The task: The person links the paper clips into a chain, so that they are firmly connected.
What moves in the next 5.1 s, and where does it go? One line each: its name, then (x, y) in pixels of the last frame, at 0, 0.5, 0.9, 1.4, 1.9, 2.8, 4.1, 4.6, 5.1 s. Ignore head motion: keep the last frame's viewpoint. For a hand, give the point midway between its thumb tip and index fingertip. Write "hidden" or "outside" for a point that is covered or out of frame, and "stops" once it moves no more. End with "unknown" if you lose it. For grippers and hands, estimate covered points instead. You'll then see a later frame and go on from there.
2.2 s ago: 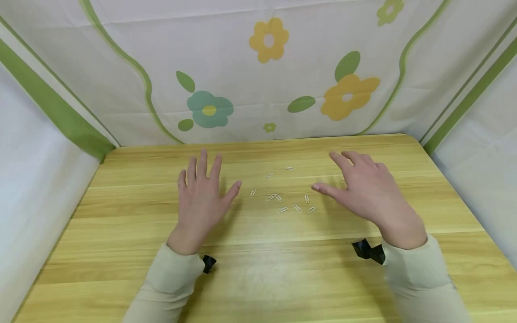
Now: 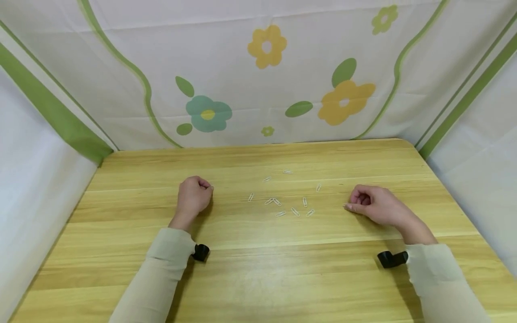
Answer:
white paper clip: (223, 181) (230, 178) (263, 183) (274, 187) stops
white paper clip: (347, 206) (324, 192) (307, 185) (291, 183) (291, 186) (283, 183) stops
left hand: (210, 189) (229, 178) (262, 184) (275, 189) stops
right hand: (350, 207) (329, 196) (309, 189) (292, 185) (290, 188) (287, 180) stops

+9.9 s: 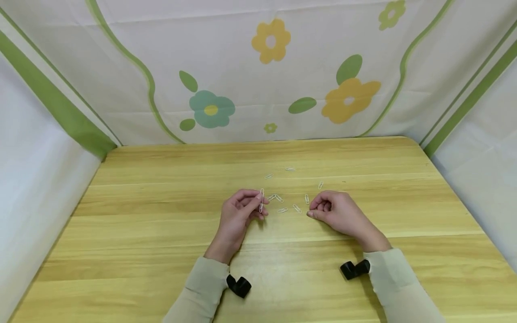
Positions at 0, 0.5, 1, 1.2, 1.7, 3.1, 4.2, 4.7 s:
white paper clip: (261, 207) (259, 205) (273, 193) (272, 194) (275, 195) (272, 196) (271, 200) (273, 201)
white paper clip: (263, 195) (260, 193) (277, 175) (276, 175) (279, 176) (277, 176) (275, 182) (278, 182)
white paper clip: (309, 214) (308, 213) (305, 174) (296, 170) (291, 162) (285, 174) (284, 180) (282, 178)
left hand: (262, 197) (259, 194) (278, 178) (277, 178) (280, 179) (277, 181) (276, 185) (280, 186)
right hand: (311, 214) (311, 214) (308, 177) (298, 168) (291, 159) (286, 176) stops

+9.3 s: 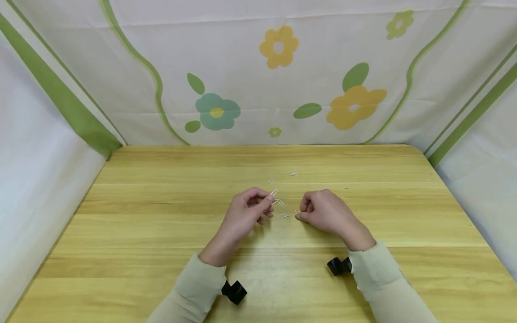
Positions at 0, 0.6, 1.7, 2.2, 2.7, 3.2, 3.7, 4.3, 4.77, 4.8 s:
white paper clip: (273, 194) (272, 195) (278, 195) (281, 191) (284, 189) (284, 188) (285, 191) (287, 191) (284, 194) (284, 194)
white paper clip: (298, 214) (297, 214) (294, 195) (295, 189) (297, 185) (297, 185) (296, 186) (293, 186) (288, 190) (288, 190)
left hand: (274, 201) (272, 202) (280, 202) (283, 198) stops
right hand: (301, 217) (300, 216) (294, 194) (295, 190) (297, 185) (298, 186) (297, 185) (294, 187) (291, 191) (291, 192)

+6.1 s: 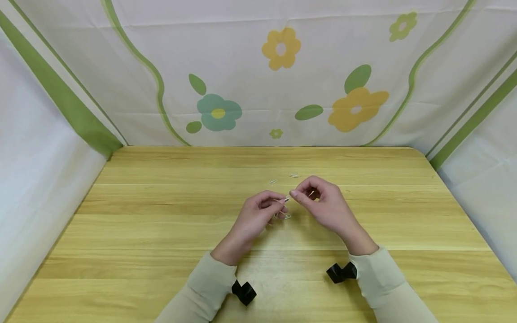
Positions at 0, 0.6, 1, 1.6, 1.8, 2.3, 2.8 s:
white paper clip: (288, 197) (287, 201) (276, 191) (276, 189) (277, 189) (280, 190) (281, 191)
white paper clip: hidden hidden (307, 207) (308, 208) (307, 205) (306, 195) (303, 193)
left hand: (286, 202) (288, 205) (277, 195) (276, 194) (277, 195) (279, 196) (281, 198)
right hand: (294, 195) (290, 200) (310, 204) (311, 210) (309, 206) (304, 193) (301, 195)

